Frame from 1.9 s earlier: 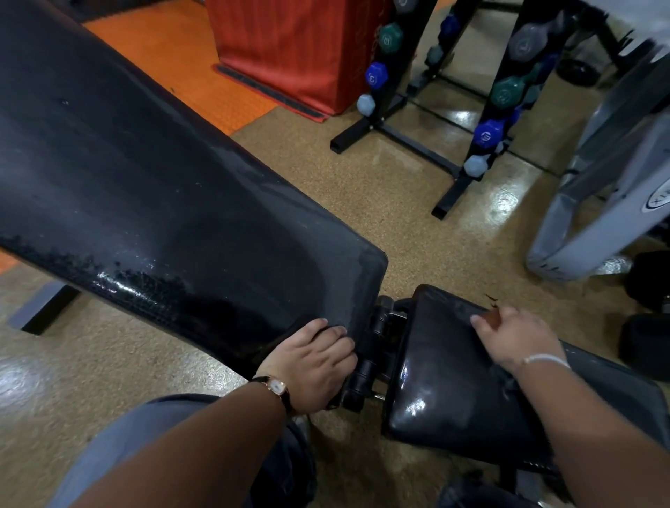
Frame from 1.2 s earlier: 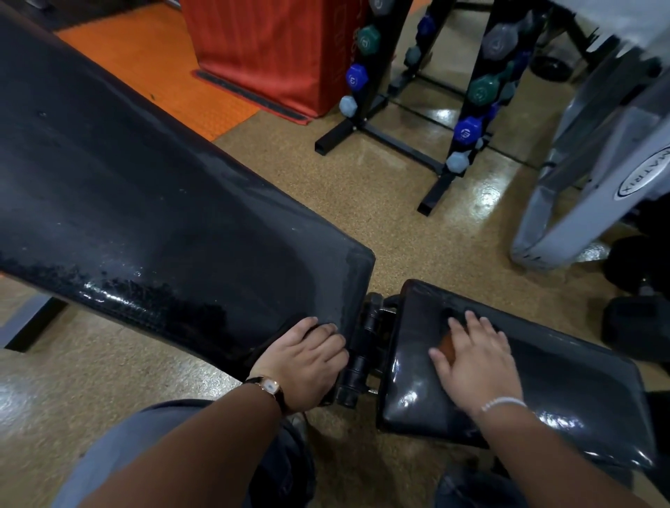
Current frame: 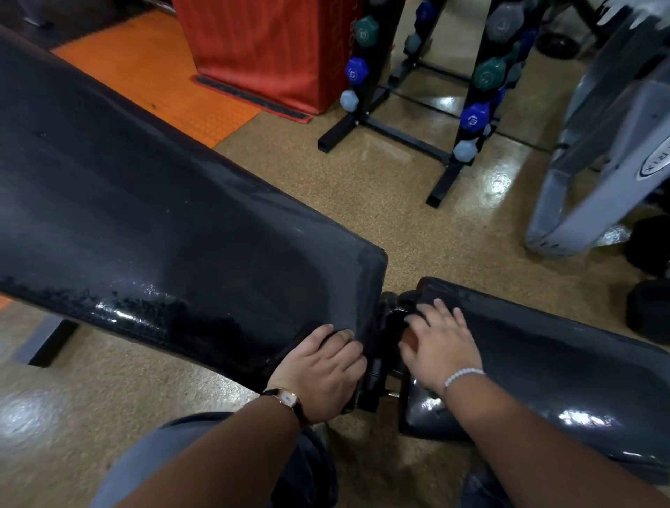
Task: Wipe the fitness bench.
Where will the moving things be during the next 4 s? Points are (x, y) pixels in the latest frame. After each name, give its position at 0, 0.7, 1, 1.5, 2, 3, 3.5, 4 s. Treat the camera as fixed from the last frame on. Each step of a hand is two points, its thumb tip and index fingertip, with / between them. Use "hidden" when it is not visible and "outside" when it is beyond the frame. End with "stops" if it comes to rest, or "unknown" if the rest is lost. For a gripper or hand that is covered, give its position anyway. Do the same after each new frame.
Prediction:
dark green and brown cleaning rag: (412, 335) (342, 320) (376, 276) (360, 255) (337, 256) (332, 290) (334, 303) (320, 341)
left hand: (351, 374)/(355, 363) (295, 299)/(296, 279) stops
right hand: (399, 339)/(401, 315) (319, 333)/(342, 288) (362, 269)/(387, 253) (349, 244)/(365, 230) (325, 252)/(337, 230) (319, 292)/(323, 265) (318, 311)/(334, 275) (300, 357)/(321, 309)

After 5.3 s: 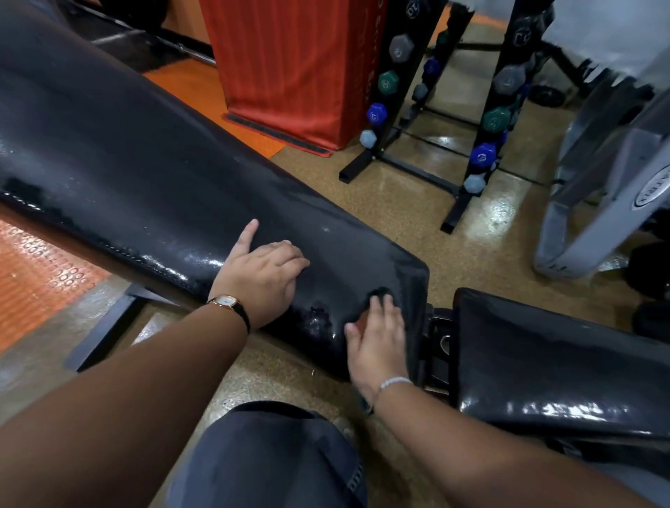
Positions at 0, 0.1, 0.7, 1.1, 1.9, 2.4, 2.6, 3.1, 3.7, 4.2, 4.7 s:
dark green and brown cleaning rag: (367, 320) (342, 340) (373, 325) (379, 374) (358, 311) (401, 285) (325, 302) (337, 283) (386, 291) (396, 273) (382, 254)
right hand: (350, 319)/(376, 292) (324, 357)/(341, 312) (357, 316)/(382, 301) (387, 396)/(356, 359) (348, 325)/(341, 286) (390, 276)/(411, 263) (310, 312)/(319, 274) (323, 289)/(329, 261) (373, 296)/(377, 271) (385, 267)/(395, 251) (374, 228)/(380, 223)

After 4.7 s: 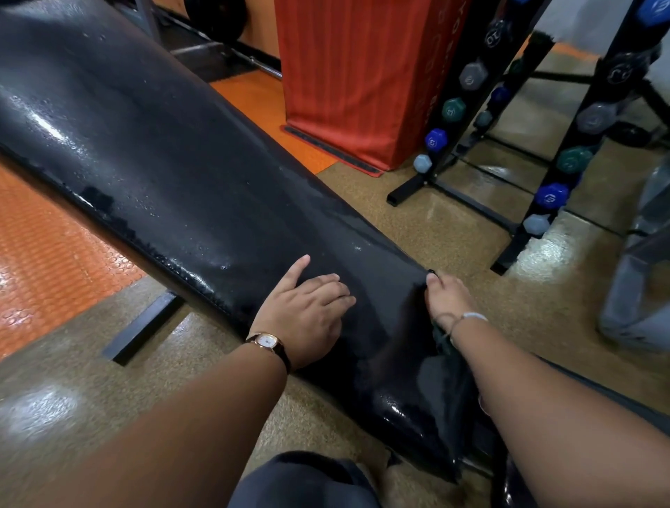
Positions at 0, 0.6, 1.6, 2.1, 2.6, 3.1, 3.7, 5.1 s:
dark green and brown cleaning rag: (433, 302) (413, 295) (430, 297) (395, 299) (376, 324) (394, 340) (415, 302) (388, 285)
right hand: (429, 273)/(435, 267) (407, 286)/(412, 266) (425, 278)/(428, 267) (388, 288)/(387, 269) (363, 324)/(361, 291) (380, 343)/(381, 306) (407, 282)/(413, 275) (378, 278)/(383, 253)

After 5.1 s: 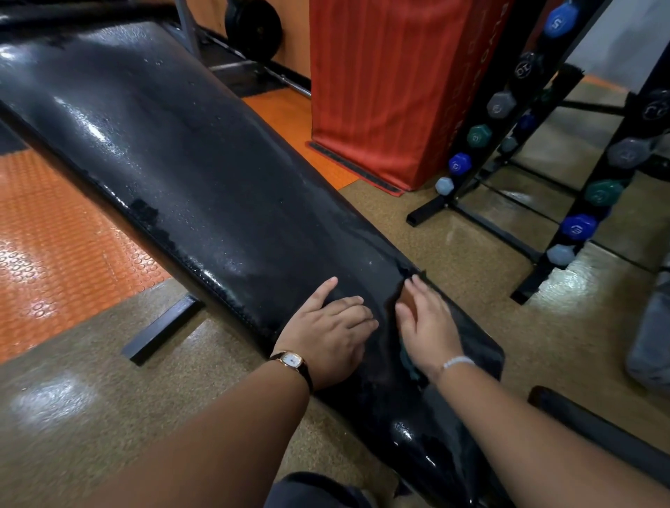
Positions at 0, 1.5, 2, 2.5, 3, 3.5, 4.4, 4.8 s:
dark green and brown cleaning rag: (409, 310) (402, 382) (345, 406) (334, 403) (329, 391) (331, 371) (378, 334) (371, 327)
left hand: (358, 331)/(367, 328) (270, 247)/(288, 236) (265, 246)/(281, 239) (267, 247)/(281, 243) (265, 247)/(278, 246) (268, 249)/(279, 247) stops
right hand: (400, 303)/(406, 278) (385, 382)/(407, 350) (340, 415)/(317, 387) (322, 431)/(318, 405) (313, 415)/(305, 407) (319, 384)/(305, 349) (372, 332)/(363, 299) (365, 333)/(353, 300)

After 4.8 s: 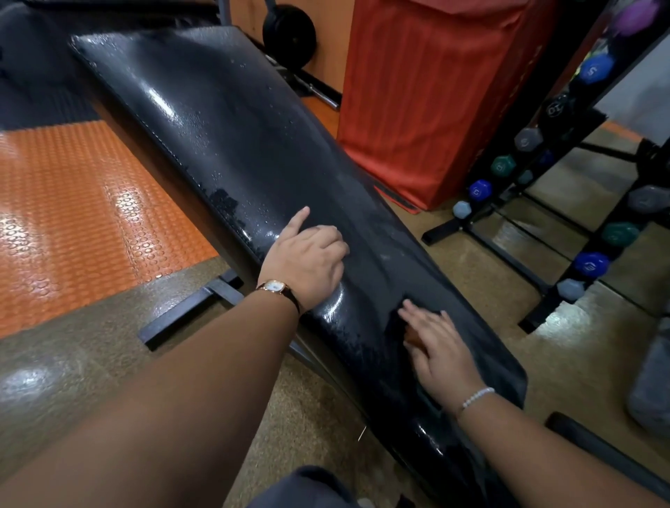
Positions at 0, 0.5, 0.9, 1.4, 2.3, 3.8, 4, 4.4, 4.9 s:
dark green and brown cleaning rag: (415, 335) (432, 300) (439, 292) (431, 288) (416, 272) (416, 257) (418, 292) (412, 300) (414, 289)
right hand: (408, 340)/(398, 308) (427, 297)/(432, 276) (434, 290)/(437, 271) (429, 253)/(432, 252) (410, 255)/(411, 248) (407, 236)/(407, 235) (402, 286)/(402, 280) (395, 295)/(392, 288) (403, 272)/(397, 265)

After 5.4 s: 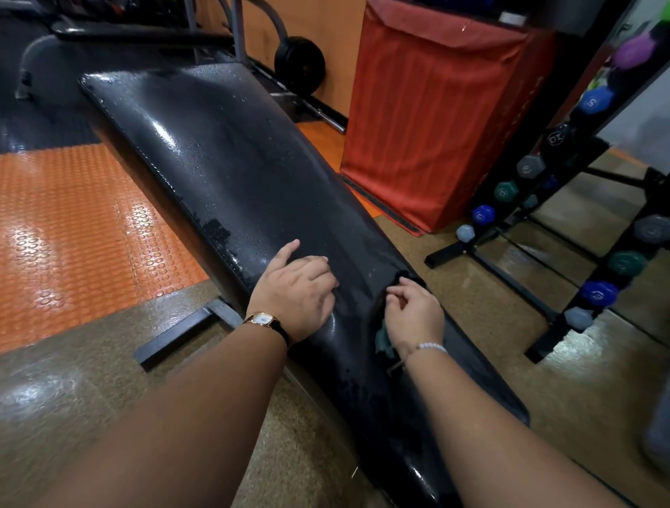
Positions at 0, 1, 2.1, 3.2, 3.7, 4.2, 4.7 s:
dark green and brown cleaning rag: (396, 314) (393, 307) (382, 295) (395, 346) (380, 366) (371, 405) (333, 393)
left hand: (326, 282)/(327, 287) (326, 286)/(326, 291) (326, 291)/(329, 288) (329, 290)/(327, 293) (303, 270)/(317, 261) (271, 226)/(284, 218) (269, 228)/(279, 226)
right hand: (395, 293)/(388, 286) (364, 320)/(402, 283) (354, 310)/(382, 269) (375, 356)/(404, 317) (356, 376)/(382, 331) (335, 466)/(362, 378) (315, 415)/(298, 395)

